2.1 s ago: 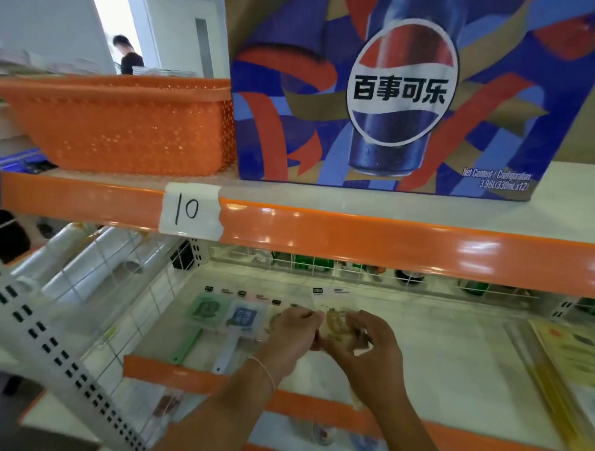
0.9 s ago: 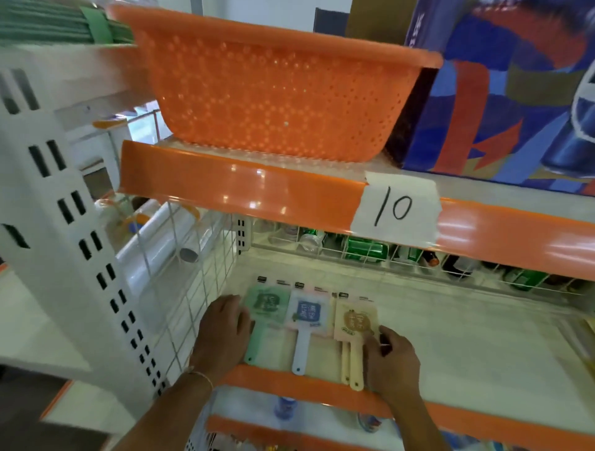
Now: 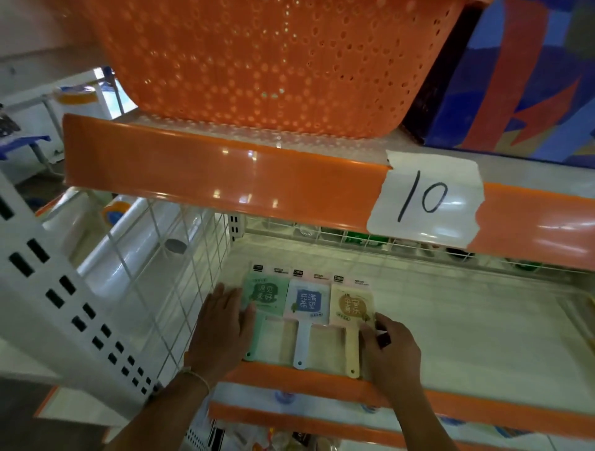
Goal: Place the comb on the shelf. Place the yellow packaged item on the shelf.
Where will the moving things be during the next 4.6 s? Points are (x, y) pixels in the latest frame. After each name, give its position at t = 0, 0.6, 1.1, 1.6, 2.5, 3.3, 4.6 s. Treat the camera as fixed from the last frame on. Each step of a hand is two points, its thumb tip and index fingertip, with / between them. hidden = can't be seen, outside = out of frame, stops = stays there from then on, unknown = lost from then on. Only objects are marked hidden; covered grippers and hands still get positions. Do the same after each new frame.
left hand: (251, 304)/(241, 288) (251, 305)/(240, 287) (252, 304)/(241, 290) (249, 304)/(238, 290) (551, 341)/(532, 311) outside outside/(591, 328)
right hand: (364, 325)/(372, 316) (356, 327)/(368, 312) (351, 328)/(364, 311) (373, 324)/(378, 313) outside outside outside

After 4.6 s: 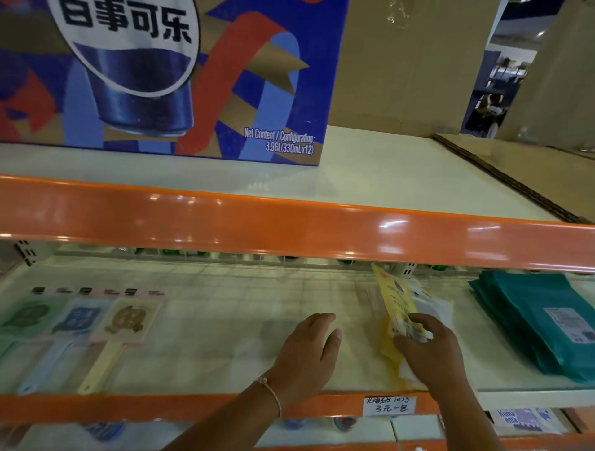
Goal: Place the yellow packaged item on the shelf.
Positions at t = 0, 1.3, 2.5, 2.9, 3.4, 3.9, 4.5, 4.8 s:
green hand mirror in yellow packet: (398, 316) (154, 355) (206, 337) (192, 336) (180, 337) (176, 340) (183, 328) (183, 328)
left hand: (339, 328)/(336, 308) (119, 313)/(141, 322) (89, 337)/(111, 330) (99, 349)/(113, 328) (100, 349)/(113, 327) (98, 347)/(113, 327) (176, 330)/(188, 310) (293, 325)/(294, 305)
right hand: (394, 341)/(405, 318) (197, 351)/(173, 339) (212, 324)/(226, 313) (196, 329)/(222, 317) (185, 336)/(207, 323) (186, 336)/(209, 319) (259, 327)/(278, 316) (366, 326)/(381, 325)

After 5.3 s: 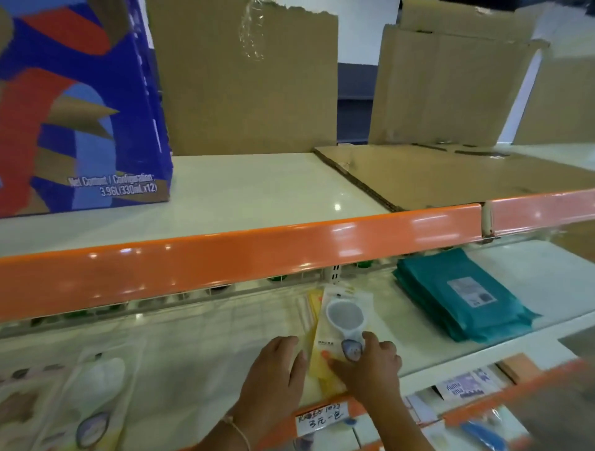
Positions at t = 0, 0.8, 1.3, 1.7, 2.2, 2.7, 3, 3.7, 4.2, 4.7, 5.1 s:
blue hand mirror in yellow packet: (344, 333) (286, 349) (214, 371) (193, 391) (186, 387) (172, 382) (164, 381) (158, 383) stops
left hand: (303, 346)/(300, 331) (248, 316)/(265, 333) (166, 342)/(173, 357) (105, 382)/(112, 396) (100, 441)/(107, 415) (106, 439)/(111, 416) (109, 440)/(113, 416) (110, 440)/(113, 417) (108, 439)/(113, 416) (190, 378)/(196, 356) (301, 360)/(298, 335)
right hand: (324, 354)/(361, 336) (292, 378)/(301, 312) (208, 354)/(219, 346) (185, 377)/(183, 387) (182, 379)/(206, 359) (136, 406)/(160, 373) (125, 409)/(157, 374) (123, 413)/(156, 378) (125, 413)/(158, 375) (231, 349)/(252, 338) (340, 346)/(370, 332)

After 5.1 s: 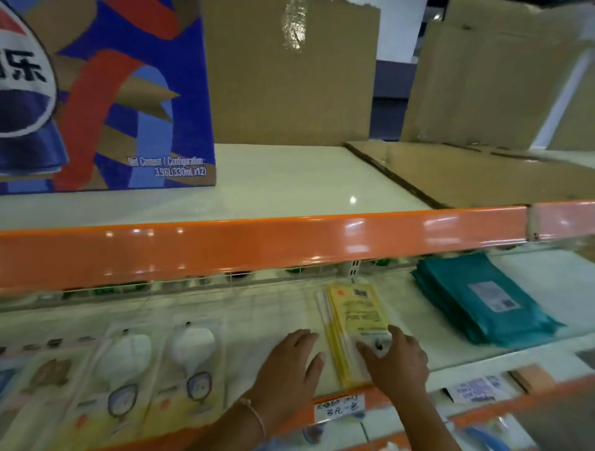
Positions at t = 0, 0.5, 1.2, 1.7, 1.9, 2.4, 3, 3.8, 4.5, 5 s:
green hand mirror in yellow packet: (364, 325) (362, 334) (294, 339) (208, 348) (208, 370) (209, 402) (144, 374) (118, 384) stops
left hand: (323, 349)/(320, 326) (349, 351)/(343, 334) (246, 322)/(269, 284) (187, 343)/(168, 366) (174, 361)/(162, 368) (182, 397)/(180, 414) (30, 407)/(41, 381) (25, 413)/(38, 391) (37, 413)/(45, 390) (51, 407)/(56, 381)
right hand: (359, 340)/(389, 328) (382, 339)/(394, 324) (321, 333)/(307, 329) (227, 332)/(219, 328) (203, 357)/(204, 354) (202, 405)/(212, 394) (138, 367)/(158, 353) (115, 376)/(140, 374) (116, 387)/(150, 382) (112, 388)/(136, 373)

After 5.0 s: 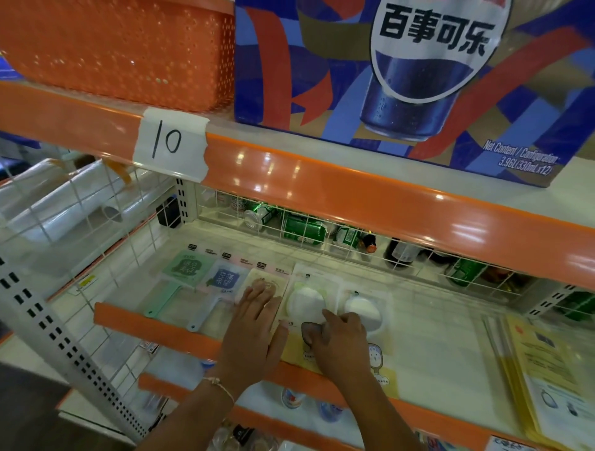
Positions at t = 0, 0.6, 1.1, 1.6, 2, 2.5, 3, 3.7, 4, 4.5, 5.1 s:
green hand mirror in yellow packet: (550, 381) (550, 381) (550, 381) (555, 387) (572, 368) (506, 335) (445, 359) (350, 334) (319, 318) (311, 317) (305, 315)
left hand: (284, 320)/(280, 299) (440, 343)/(425, 327) (574, 395)/(544, 365) (565, 392)/(537, 366) (520, 370)/(518, 339) (474, 328)/(464, 336) (418, 334)/(401, 348) (288, 308)/(287, 299) (267, 307)/(264, 295) (261, 310)/(258, 295) (264, 315)/(258, 297)
right hand: (315, 324)/(320, 318) (467, 356)/(474, 337) (561, 403)/outside (573, 398)/(590, 380) outside (558, 336)/(528, 337) (463, 346)/(457, 348) (362, 328)/(364, 324) (331, 311)/(337, 309) (320, 306)/(333, 312) (317, 312)/(332, 319)

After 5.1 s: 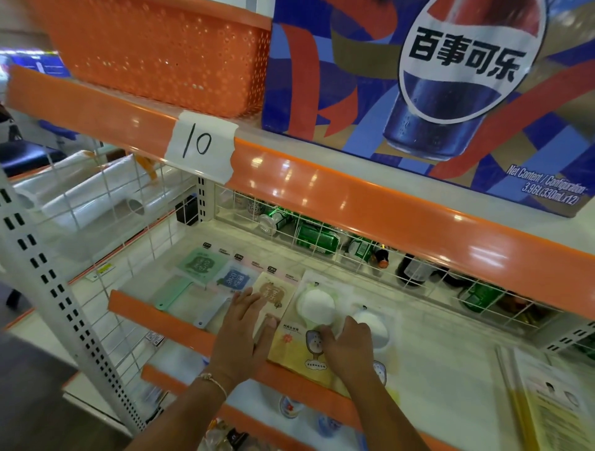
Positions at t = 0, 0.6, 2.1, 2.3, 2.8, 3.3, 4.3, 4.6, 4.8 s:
yellow hand mirror in yellow packet: (556, 407) (556, 407) outside outside (578, 416) (486, 389) (437, 378) (432, 375) (426, 373)
left hand: (271, 319)/(267, 301) (273, 322)/(266, 304) (584, 443)/(562, 420) (583, 438)/(562, 419) (557, 350)/(548, 372) (439, 334)/(451, 343) (393, 385)/(382, 368) stops
right hand: (324, 322)/(338, 331) (312, 331)/(329, 328) outside outside (563, 431)/(561, 432) (509, 372)/(506, 359) (433, 379)/(450, 363) (426, 381)/(431, 372) (417, 384)/(421, 380)

